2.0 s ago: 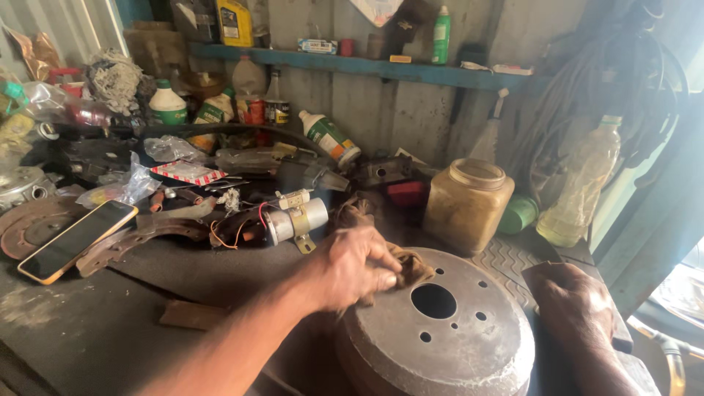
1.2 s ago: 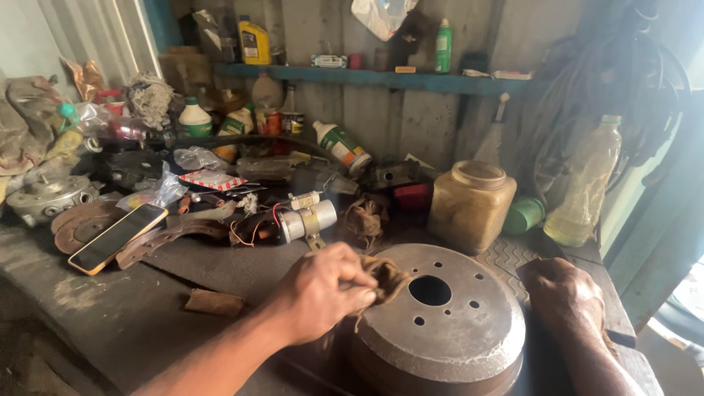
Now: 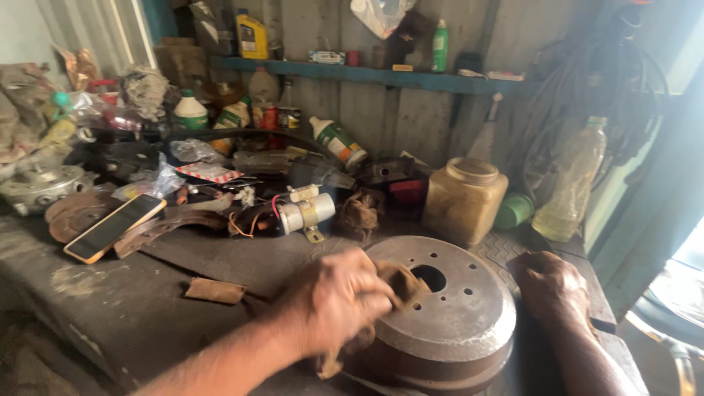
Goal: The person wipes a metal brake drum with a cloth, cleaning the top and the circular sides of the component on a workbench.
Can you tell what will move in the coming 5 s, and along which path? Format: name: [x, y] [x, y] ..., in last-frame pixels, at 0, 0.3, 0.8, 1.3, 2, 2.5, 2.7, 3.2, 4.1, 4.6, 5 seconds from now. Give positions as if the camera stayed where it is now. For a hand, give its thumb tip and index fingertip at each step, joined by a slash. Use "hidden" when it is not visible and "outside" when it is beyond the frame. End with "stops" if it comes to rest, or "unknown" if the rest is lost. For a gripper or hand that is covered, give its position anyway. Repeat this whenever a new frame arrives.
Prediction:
brown cloth rag: [394, 288] [371, 256] [391, 245] [328, 263] [385, 257] [338, 281] [339, 283] [344, 281] [325, 311] stops
dark sandpaper piece: [519, 265] [519, 266] [517, 268] [515, 270] [512, 269] [503, 241] [452, 229] [391, 289] [388, 298] stops
left hand: [388, 308]/[388, 301] [377, 253]/[371, 249] [405, 234]/[401, 234] [323, 272]/[320, 266] [387, 262]/[386, 257] [359, 246]/[355, 248] [359, 246]/[354, 248] [357, 249]/[357, 251] [268, 248]/[266, 233] [221, 236]/[225, 221] [225, 214]/[234, 201]
right hand: [517, 264]/[520, 259] [520, 265]/[521, 259] [521, 269]/[521, 261] [521, 269]/[522, 259] [521, 269]/[522, 259] [501, 241]/[501, 235] [453, 235]/[450, 228] [399, 303]/[385, 291] [395, 310]/[381, 295] [394, 308]/[382, 295] [400, 304]/[381, 293]

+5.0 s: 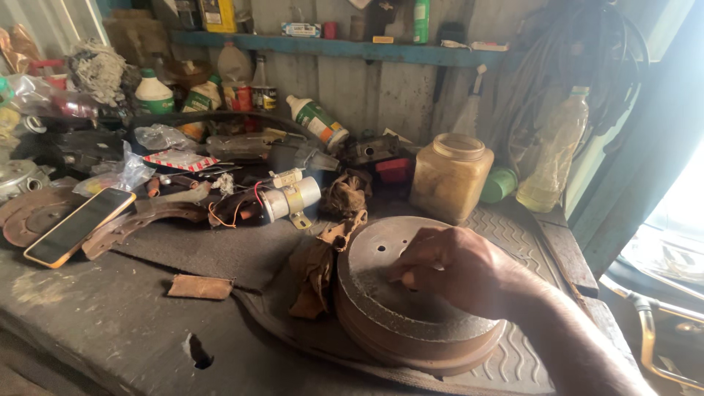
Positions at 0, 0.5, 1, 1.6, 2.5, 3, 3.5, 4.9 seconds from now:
metal brake drum: [416, 297] [416, 297] [416, 297] [416, 297] [416, 297] [416, 297] [416, 297] [435, 267]
dark sandpaper piece: [394, 275] [391, 283] [392, 278] [422, 254] [399, 285] [406, 270] [397, 268] [510, 233]
left hand: [219, 198]/[227, 182] [393, 219]/[388, 209] [383, 220]/[381, 212] [377, 213]/[378, 204] [375, 216]/[373, 212] [377, 215]/[376, 208] [378, 211]/[377, 208] [387, 314]/[365, 204]
right hand: [410, 286]/[388, 275] [400, 287]/[392, 279] [403, 281]/[400, 273] [427, 256]/[413, 250] [416, 280]/[403, 280] [410, 282]/[397, 277] [411, 274]/[397, 272] [513, 230]/[510, 225]

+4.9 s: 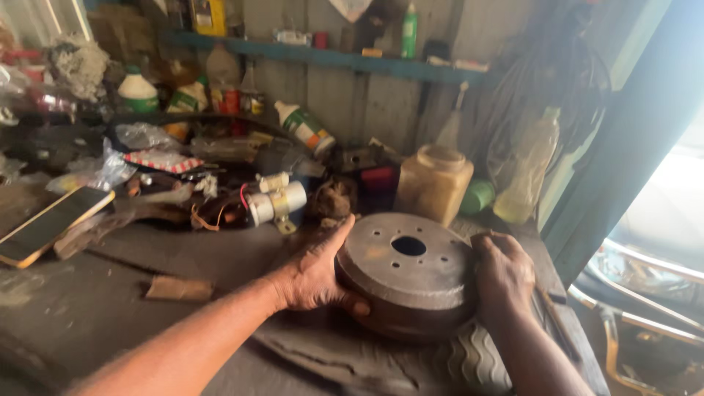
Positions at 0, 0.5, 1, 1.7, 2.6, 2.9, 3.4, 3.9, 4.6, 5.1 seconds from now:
metal brake drum: [409, 272] [402, 267] [394, 269] [398, 265] [399, 264] [401, 259] [406, 261] stops
brown cloth rag: [328, 227] [328, 227] [328, 227] [328, 227] [328, 227] [328, 227] [328, 227] [323, 220] [315, 209] [368, 234]
dark sandpaper piece: [480, 241] [401, 238] [374, 249] [370, 251] [363, 243] [372, 227] [439, 235] [499, 249] [492, 250] [491, 250]
left hand: [363, 317]/[344, 210] [358, 296]/[343, 204] [355, 294]/[341, 204] [361, 295]/[343, 205] [360, 287]/[342, 197] [358, 291]/[342, 202] [358, 295]/[339, 205] [355, 291]/[342, 203] [302, 184]/[302, 189] [387, 221]/[385, 216]
right hand: [482, 238]/[480, 234] [406, 244]/[399, 239] [374, 248]/[367, 246] [379, 260]/[376, 248] [370, 235]/[362, 235] [382, 237]/[374, 237] [447, 240]/[442, 232] [511, 246]/[498, 242] [501, 246]/[490, 245] [502, 248]/[494, 244]

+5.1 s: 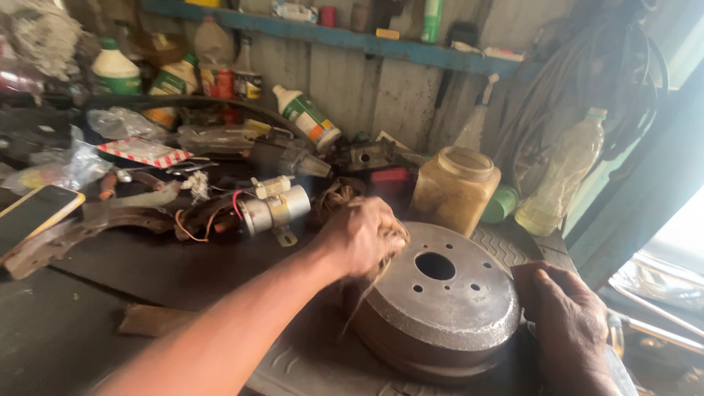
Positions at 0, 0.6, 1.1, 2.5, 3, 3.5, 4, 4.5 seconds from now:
brown cloth rag: [380, 251] [381, 256] [376, 267] [293, 270] [267, 260] stops
dark sandpaper piece: [526, 276] [524, 278] [524, 273] [533, 271] [524, 270] [514, 268] stops
left hand: [406, 242]/[403, 235] [401, 249]/[394, 240] [398, 265]/[393, 254] [329, 288]/[311, 237] [382, 220]/[367, 215] [392, 279]/[367, 223] [376, 237]/[360, 213] [393, 257]/[357, 210]
right hand: [541, 275]/[529, 268] [535, 274]/[519, 269] [537, 274]/[519, 270] [544, 266]/[530, 260] [530, 270]/[520, 264] [519, 272]/[511, 265] stops

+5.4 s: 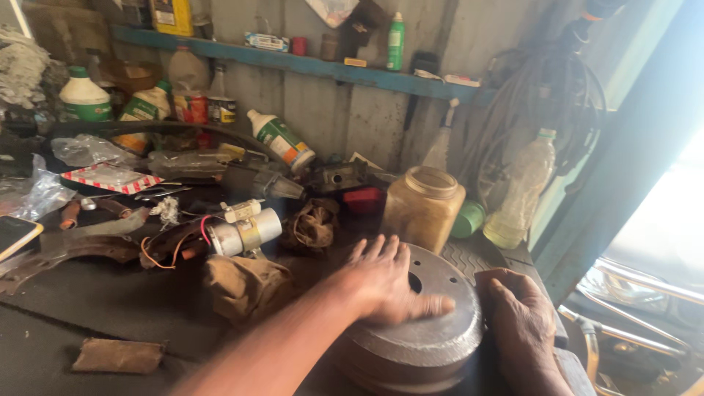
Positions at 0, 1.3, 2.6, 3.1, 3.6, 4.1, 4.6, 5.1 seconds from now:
metal brake drum: [409, 314] [401, 314] [390, 317] [370, 290] stops
dark sandpaper piece: [487, 282] [493, 279] [474, 287] [499, 286] [476, 290] [454, 295] [417, 314] [393, 320]
left hand: [453, 308]/[399, 239] [417, 287]/[380, 245] [369, 275]/[306, 252] [316, 247]/[312, 223] [324, 246]/[322, 226] [323, 249]/[322, 229] [323, 245]/[319, 225] [325, 242]/[318, 223]
right hand: [492, 285]/[488, 277] [498, 280]/[490, 275] [477, 292]/[462, 282] [506, 298]/[495, 286] [477, 292]/[466, 290] [455, 292]/[447, 292] [421, 312]/[425, 309] [395, 321]/[400, 315]

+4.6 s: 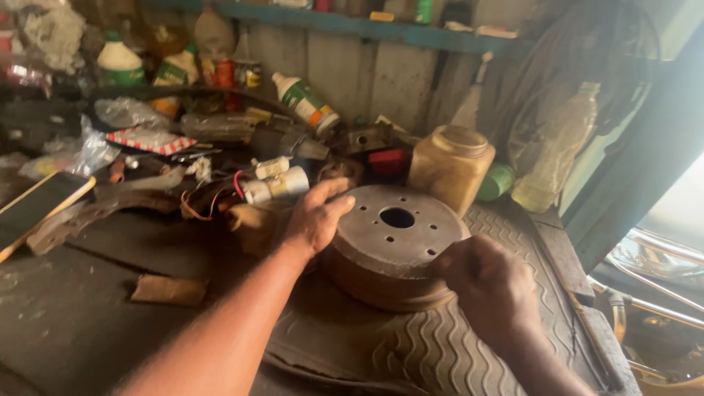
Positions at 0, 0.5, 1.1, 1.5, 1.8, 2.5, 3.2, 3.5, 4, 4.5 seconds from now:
dark sandpaper piece: [440, 264] [417, 269] [451, 256] [461, 256] [508, 248] [498, 247] [464, 243] [454, 239] stops
left hand: [349, 199]/[344, 182] [351, 196]/[343, 179] [349, 199]/[342, 181] [347, 202]/[342, 184] [361, 195]/[354, 170] [458, 327]/[447, 239] [435, 306]/[418, 240] [424, 301]/[416, 229] [420, 296]/[413, 224] [417, 300]/[412, 229]
right hand: [444, 262]/[449, 260] [418, 269]/[423, 265] [457, 251]/[459, 249] [465, 257]/[466, 252] [516, 242]/[509, 242] [501, 244]/[500, 246] [471, 248]/[461, 239] [484, 255]/[453, 246] [481, 260]/[460, 245] [481, 258]/[465, 248]

